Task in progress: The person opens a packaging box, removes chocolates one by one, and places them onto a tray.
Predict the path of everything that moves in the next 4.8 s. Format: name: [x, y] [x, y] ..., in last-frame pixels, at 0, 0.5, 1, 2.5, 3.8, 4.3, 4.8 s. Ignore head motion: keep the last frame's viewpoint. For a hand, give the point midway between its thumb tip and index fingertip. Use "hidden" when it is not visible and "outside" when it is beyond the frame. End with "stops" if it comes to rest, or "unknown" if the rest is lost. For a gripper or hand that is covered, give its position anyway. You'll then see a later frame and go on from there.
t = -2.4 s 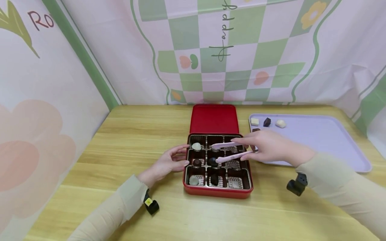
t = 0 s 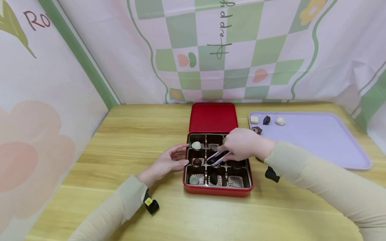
lilac tongs: [221, 156] [221, 155] [226, 151] [252, 139] [279, 128] stops
dark faceted chocolate: [211, 161] [211, 160] [210, 155] [235, 138] [263, 123] [266, 125] [265, 127]
right hand: [228, 156] [230, 154] [234, 150] [260, 140] [289, 129] stops

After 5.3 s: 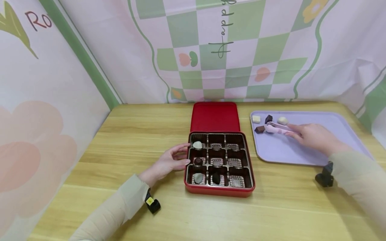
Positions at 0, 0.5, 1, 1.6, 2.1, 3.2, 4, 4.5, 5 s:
lilac tongs: [284, 129] [288, 126] [291, 125] [289, 124] [284, 125] [261, 135] [243, 151] [236, 166] [231, 171]
right hand: [293, 130] [298, 127] [303, 125] [301, 125] [293, 128] [271, 133] [252, 154] [244, 165] [240, 170]

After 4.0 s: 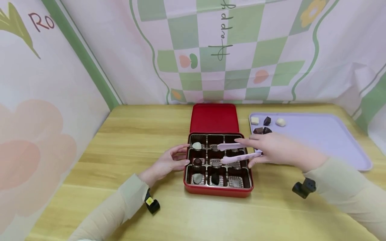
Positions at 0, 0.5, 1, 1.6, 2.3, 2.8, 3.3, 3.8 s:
lilac tongs: [242, 151] [235, 166] [230, 171] [224, 175] [222, 175] [223, 174] [228, 167] [237, 158]
dark round chocolate: [215, 179] [215, 179] [215, 179] [215, 179] [213, 180] [212, 180] [210, 173] [217, 161]
right hand: [250, 155] [242, 165] [238, 170] [232, 172] [232, 173] [232, 172] [235, 166] [243, 157]

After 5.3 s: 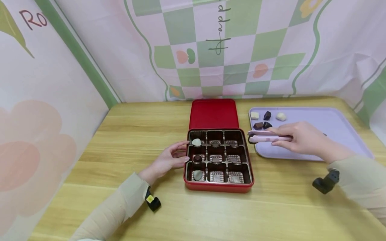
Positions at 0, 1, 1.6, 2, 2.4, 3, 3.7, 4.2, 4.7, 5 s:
lilac tongs: [270, 137] [297, 119] [297, 121] [296, 125] [296, 124] [296, 119] [291, 119] [275, 123] [262, 132] [249, 130]
dark round chocolate: [251, 139] [278, 121] [280, 123] stops
right hand: [278, 139] [307, 122] [306, 122] [304, 125] [303, 124] [306, 120] [298, 121] [284, 126] [269, 133] [258, 132]

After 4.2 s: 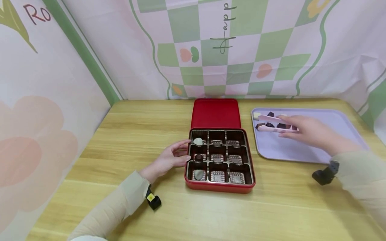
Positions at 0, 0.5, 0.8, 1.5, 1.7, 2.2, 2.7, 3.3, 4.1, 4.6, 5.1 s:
lilac tongs: [277, 125] [265, 133] [252, 131] [228, 127] [221, 128] [214, 130] [211, 131] [210, 132] [207, 134] stops
right hand: [288, 128] [271, 134] [260, 133] [235, 129] [229, 129] [222, 132] [222, 130] [224, 131] [218, 134] stops

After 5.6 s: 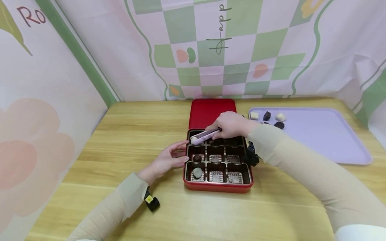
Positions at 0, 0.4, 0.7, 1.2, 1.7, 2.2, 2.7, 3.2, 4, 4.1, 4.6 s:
lilac tongs: [208, 134] [209, 126] [214, 127] [225, 135] [240, 142] [258, 140] [272, 134] [279, 134] [279, 139] stops
white round chocolate: [194, 140] [192, 130] [196, 130] [207, 137] [221, 143] [238, 139] [251, 133] [260, 132] [261, 138] stops
right hand: [217, 135] [219, 127] [224, 127] [235, 136] [250, 142] [269, 141] [282, 137] [291, 137] [289, 140] stops

